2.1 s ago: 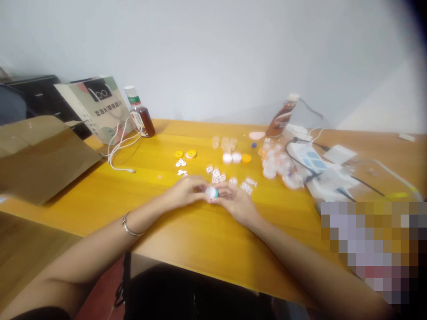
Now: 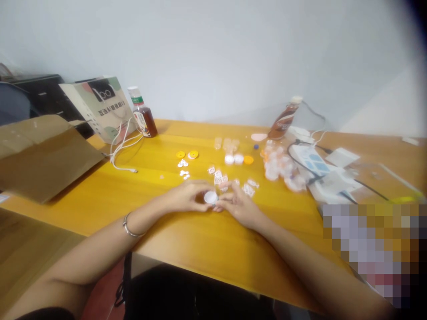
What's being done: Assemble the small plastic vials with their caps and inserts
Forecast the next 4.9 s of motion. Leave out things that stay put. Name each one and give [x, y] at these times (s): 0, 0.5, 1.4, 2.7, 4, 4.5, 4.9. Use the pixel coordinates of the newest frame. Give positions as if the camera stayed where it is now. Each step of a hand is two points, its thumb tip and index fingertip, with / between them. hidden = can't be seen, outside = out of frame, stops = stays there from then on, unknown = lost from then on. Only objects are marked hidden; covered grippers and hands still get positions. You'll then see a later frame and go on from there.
white plastic insert stem: hidden [248, 188] [231, 181] [217, 189] [215, 194] stops
small white insert basket: [211, 170] [211, 170] [205, 177] [214, 186] [213, 193] stops
left hand: [210, 206]/[217, 198] [210, 191]/[212, 182] [205, 179]/[205, 182] [215, 185]/[213, 186] [212, 197]/[220, 191] [212, 198]/[220, 192] [213, 197]/[220, 195]
right hand: [216, 201]/[221, 191] [252, 177]/[254, 174] [231, 180]/[230, 180] [218, 192]/[214, 190] [215, 198]/[213, 201] [216, 198]/[215, 204] [215, 197]/[215, 206]

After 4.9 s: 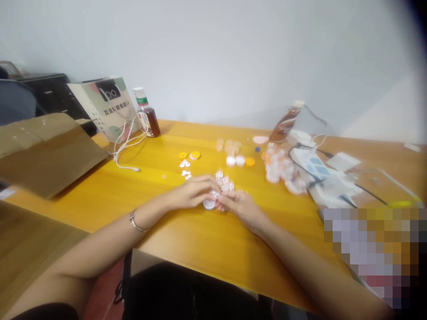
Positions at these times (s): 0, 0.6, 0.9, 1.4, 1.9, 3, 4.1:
white plastic insert stem: [216, 196] [216, 195] [217, 194] [219, 192] [220, 186] stops
small white insert basket: [215, 195] [215, 194] [216, 194] [218, 192] [219, 186] stops
left hand: [215, 197]/[221, 195] [214, 197]/[221, 194] [217, 196]/[226, 189] [218, 190]/[218, 188] [215, 186]/[220, 180] [209, 185]/[208, 187] [218, 184]/[217, 185]
right hand: [216, 197]/[216, 206] [218, 197]/[217, 202] [220, 194]/[218, 198] [220, 191]/[218, 198] [224, 189]/[223, 187] [224, 188]/[226, 190] [221, 192]/[225, 188]

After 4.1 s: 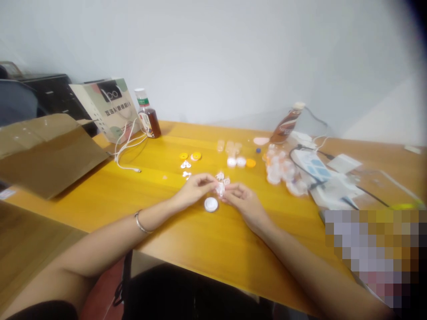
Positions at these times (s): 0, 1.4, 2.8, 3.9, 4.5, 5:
white and teal vial cap: [211, 204] [211, 204] [211, 204] [214, 203] [214, 204] [219, 196]
white plastic insert stem: [221, 189] [218, 194] [219, 191] [214, 196] [213, 198] [218, 190]
small white insert basket: [221, 189] [217, 194] [219, 191] [214, 196] [213, 198] [218, 190]
left hand: [220, 185]/[219, 186] [215, 195]/[225, 191] [219, 191]/[223, 188] [214, 199]/[218, 196] [214, 203]/[217, 202] [215, 186]/[219, 181]
right hand: [223, 193]/[227, 190] [220, 197]/[223, 193] [221, 195]/[224, 194] [215, 208]/[217, 202] [213, 207]/[217, 203] [216, 201]/[219, 195]

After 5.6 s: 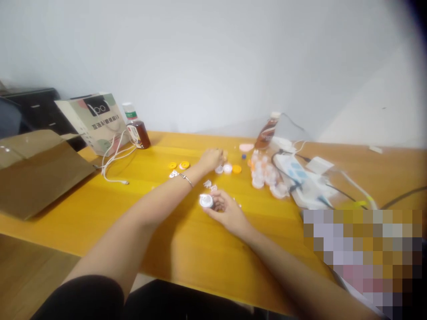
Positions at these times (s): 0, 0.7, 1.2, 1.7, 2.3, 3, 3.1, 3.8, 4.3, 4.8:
clear plastic vial: [223, 157] [197, 184] [203, 194] [199, 200] [199, 202] [202, 196] [201, 197] [200, 204] [204, 201] [204, 196]
left hand: [224, 159]/[224, 157] [198, 189]/[198, 182] [204, 197]/[201, 192] [199, 200]/[209, 197] [199, 203]/[208, 200] [198, 199]/[206, 191] [198, 198]/[205, 189] [200, 197]/[206, 195] [205, 194]/[203, 198] [205, 197]/[206, 196]
right hand: [204, 209]/[209, 199] [204, 205]/[208, 196] [204, 206]/[204, 198] [202, 209]/[197, 206] [200, 210]/[198, 208] [201, 206]/[198, 200] [202, 207]/[198, 201] [202, 208]/[198, 205] [204, 206]/[204, 207] [209, 201]/[206, 209]

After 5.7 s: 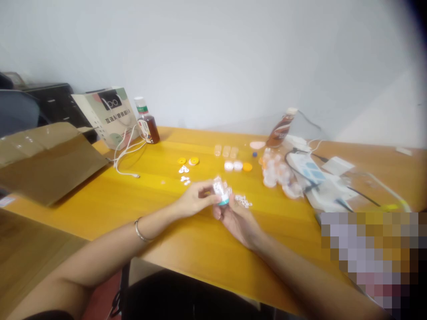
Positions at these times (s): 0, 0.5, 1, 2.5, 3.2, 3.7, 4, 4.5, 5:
white and teal vial cap: [223, 201] [225, 199] [222, 192] [247, 181] hidden hidden hidden hidden hidden
white plastic insert stem: [220, 191] [220, 190] [218, 187] [245, 180] hidden hidden hidden hidden hidden
clear plastic vial: [220, 189] [219, 189] [217, 186] [244, 179] hidden hidden hidden hidden hidden
left hand: [224, 197]/[224, 199] [223, 199]/[223, 195] [221, 195]/[219, 189] [222, 202]/[223, 190] [215, 195]/[217, 192] [211, 207]/[209, 208] [209, 207]/[209, 207] [182, 166]/[185, 162] [188, 173]/[187, 173]
right hand: [230, 192]/[220, 200] [229, 190]/[217, 199] [224, 194]/[218, 192] [241, 183]/[244, 180] [270, 180]/[266, 174] [243, 192]/[242, 191] [244, 191]/[247, 195] [240, 191]/[250, 200] [239, 192]/[249, 200]

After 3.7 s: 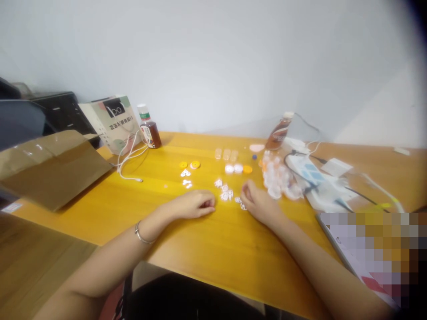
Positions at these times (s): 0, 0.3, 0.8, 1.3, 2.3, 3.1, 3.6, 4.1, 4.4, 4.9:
orange round cap: [195, 164] [195, 164] [195, 164] [195, 164] [196, 165] [205, 199] [205, 198] [191, 203] [192, 204] [205, 208]
small white round insert: hidden hidden hidden [192, 178] [206, 205] hidden hidden [203, 199] [207, 214] [210, 218]
left hand: [212, 210]/[211, 210] [211, 209]/[210, 210] [183, 170]/[186, 166] [190, 176]/[188, 177] [199, 180]/[201, 172] [199, 220]/[211, 208] [195, 216]/[209, 202] [188, 214]/[193, 208] [195, 215]/[198, 208] [208, 221]/[213, 213]
right hand: [243, 195]/[243, 193] [244, 193]/[248, 197] [240, 193]/[251, 202] [240, 194]/[250, 202] [239, 195]/[248, 202] [240, 195]/[248, 202] [234, 192]/[238, 198] [203, 201]/[201, 199] [208, 216]/[205, 215] [215, 226]/[215, 209]

